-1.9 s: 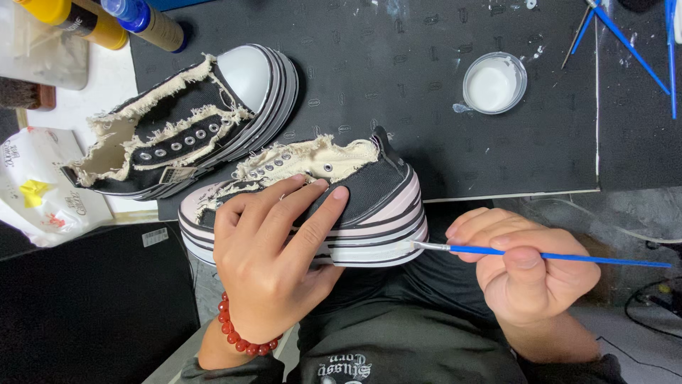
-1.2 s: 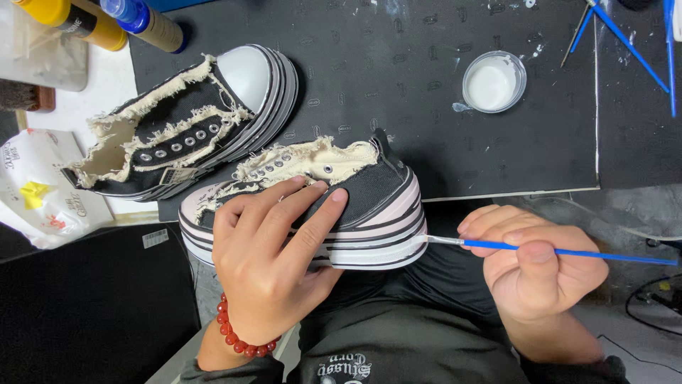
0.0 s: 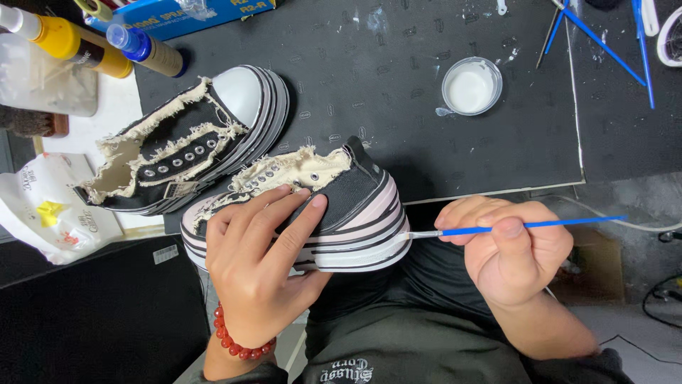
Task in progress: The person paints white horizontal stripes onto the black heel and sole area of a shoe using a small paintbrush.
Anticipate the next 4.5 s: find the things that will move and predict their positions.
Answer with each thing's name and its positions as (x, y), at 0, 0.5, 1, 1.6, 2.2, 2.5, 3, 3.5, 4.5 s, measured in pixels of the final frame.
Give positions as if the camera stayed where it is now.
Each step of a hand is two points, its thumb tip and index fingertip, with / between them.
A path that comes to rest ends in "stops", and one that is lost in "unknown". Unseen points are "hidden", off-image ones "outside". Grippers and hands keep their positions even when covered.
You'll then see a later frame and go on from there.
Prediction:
black frayed sneaker with pink and white striped sole: (304, 210) (316, 215) (364, 257) (337, 273) (339, 274) (331, 287) (340, 275) (372, 275) (386, 267)
blue-handled flat paintbrush: (511, 227) (525, 199) (544, 254) (534, 286) outside (545, 46) (579, 23) outside outside
left hand: (324, 250)/(319, 198) (325, 253)/(307, 203) (362, 279)/(321, 247) (368, 312)/(275, 298) (371, 314)/(276, 300) (374, 337)/(266, 331) (380, 314)/(275, 305) (395, 298)/(325, 274) (409, 292)/(385, 281)
right hand: (510, 221)/(488, 225) (536, 190)/(508, 203) (598, 245)/(541, 261) (589, 290)/(529, 295) outside/(669, 121) (515, 46)/(520, 53) (548, 19)/(545, 34) outside outside

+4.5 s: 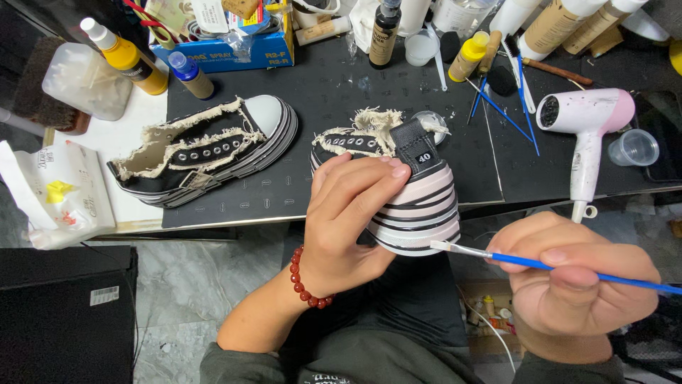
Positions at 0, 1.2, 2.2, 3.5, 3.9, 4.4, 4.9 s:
blue-handled flat paintbrush: (563, 270) (553, 283) (514, 307) (592, 284) (595, 262) (600, 265) (585, 280)
left hand: (406, 220)/(403, 171) (408, 227)/(425, 175) (406, 226)/(440, 177) (406, 226)/(417, 179) stops
right hand: (579, 270)/(563, 246) (544, 274)/(540, 255) (478, 287)/(497, 273) (609, 279)/(588, 255) (598, 259)/(560, 252) (601, 258)/(582, 240) (580, 273)/(558, 252)

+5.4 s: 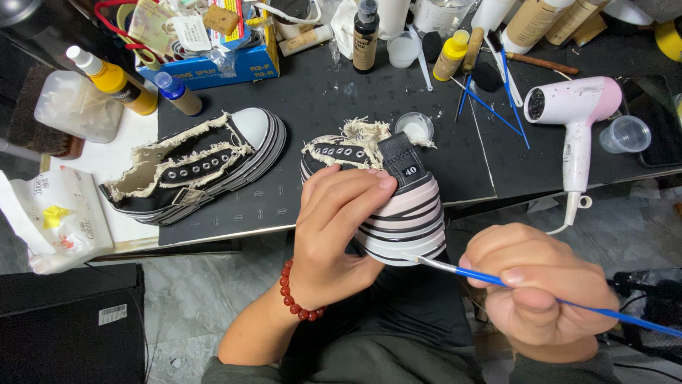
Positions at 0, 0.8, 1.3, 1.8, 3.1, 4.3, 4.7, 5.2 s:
black frayed sneaker with pink and white striped sole: (386, 192) (377, 189) (381, 191) (381, 195) (378, 193) (374, 194) stops
blue-handled flat paintbrush: (546, 295) (541, 280) (562, 263) (569, 249) (528, 238) (549, 244) stops
left hand: (390, 234)/(389, 184) (382, 228)/(383, 181) (382, 233)/(378, 181) (379, 234)/(370, 183) (384, 232)/(359, 180) (380, 234)/(357, 182) stops
right hand: (534, 298)/(521, 265) (555, 271)/(550, 254) (572, 257)/(559, 241) (575, 247)/(555, 229) (533, 242)/(507, 230) (553, 246)/(533, 229) (546, 250)/(527, 229) (546, 252)/(521, 231)

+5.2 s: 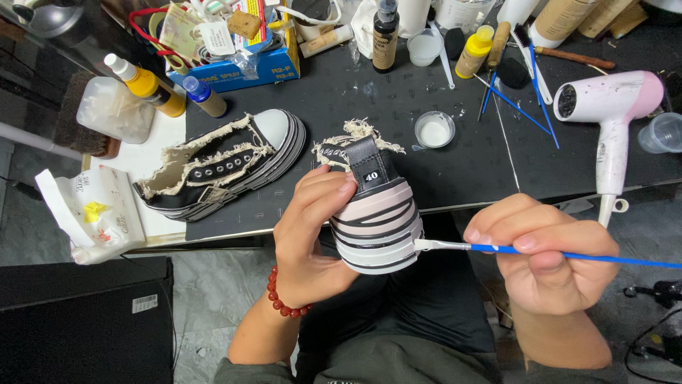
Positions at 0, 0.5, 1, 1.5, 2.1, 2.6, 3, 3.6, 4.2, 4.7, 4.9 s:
black frayed sneaker with pink and white striped sole: (373, 197) (365, 203) (364, 197) (358, 196) (373, 198) (377, 199) stops
blue-handled flat paintbrush: (551, 254) (510, 100) (466, 94) (484, 100) (569, 247) (548, 262) (554, 269) (561, 263) (577, 262) (575, 246) (575, 246)
left hand: (380, 240)/(351, 187) (372, 241)/(340, 191) (374, 239)/(337, 187) (369, 231)/(332, 180) (379, 233)/(357, 178) (378, 236)/(366, 182) stops
right hand: (551, 263)/(526, 240) (495, 91)/(497, 101) (447, 101)/(458, 106) (465, 100)/(472, 108) (613, 254)/(581, 226) (560, 273)/(532, 250) (575, 282)/(550, 252) (576, 273)/(550, 245) (598, 269)/(573, 241) (601, 256)/(579, 225) (598, 253)/(579, 222)

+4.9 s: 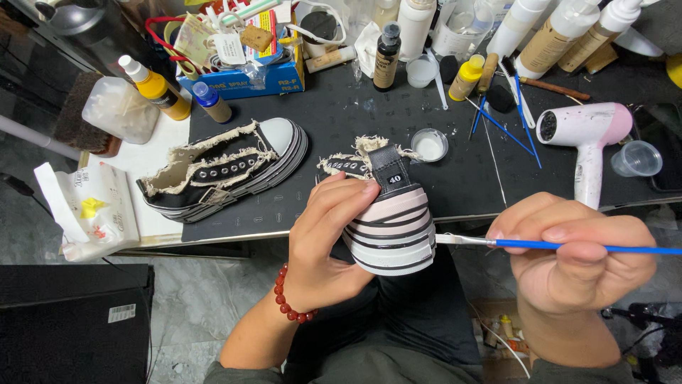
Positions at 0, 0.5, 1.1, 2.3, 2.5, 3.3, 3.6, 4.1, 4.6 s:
blue-handled flat paintbrush: (565, 246) (549, 251) (550, 250) (558, 244) (563, 247) (574, 249) (582, 245) (560, 263) (557, 263)
right hand: (585, 250)/(567, 226) (559, 253)/(537, 235) (555, 253)/(533, 234) (557, 246)/(532, 233) (568, 248)/(542, 231) (594, 253)/(560, 236) (596, 248)/(561, 232) (561, 265)/(537, 244) (560, 266)/(538, 245)

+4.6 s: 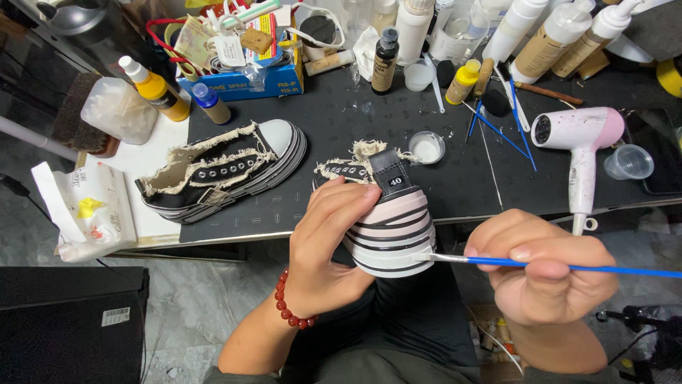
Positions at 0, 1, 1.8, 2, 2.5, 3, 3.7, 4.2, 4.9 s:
black frayed sneaker with pink and white striped sole: (385, 210) (383, 208) (382, 200) (388, 196) (369, 212) (369, 228) (355, 229) (350, 228) (337, 222)
blue-handled flat paintbrush: (554, 266) (550, 253) (540, 202) (524, 172) (548, 158) (568, 266) (529, 282) (507, 278) (499, 274)
left hand: (386, 245)/(374, 191) (390, 246)/(371, 192) (411, 223)/(361, 185) (398, 250)/(319, 188) (358, 242)/(357, 219) (367, 283)/(361, 266) (356, 290)/(354, 248) (367, 280)/(348, 260) (342, 271)/(321, 233)
right hand: (558, 269)/(536, 248) (562, 257)/(536, 240) (583, 226)/(543, 195) (566, 197)/(525, 168) (595, 174)/(546, 161) (612, 301)/(590, 251) (517, 266)/(531, 249) (487, 252)/(492, 238) (493, 258)/(490, 240)

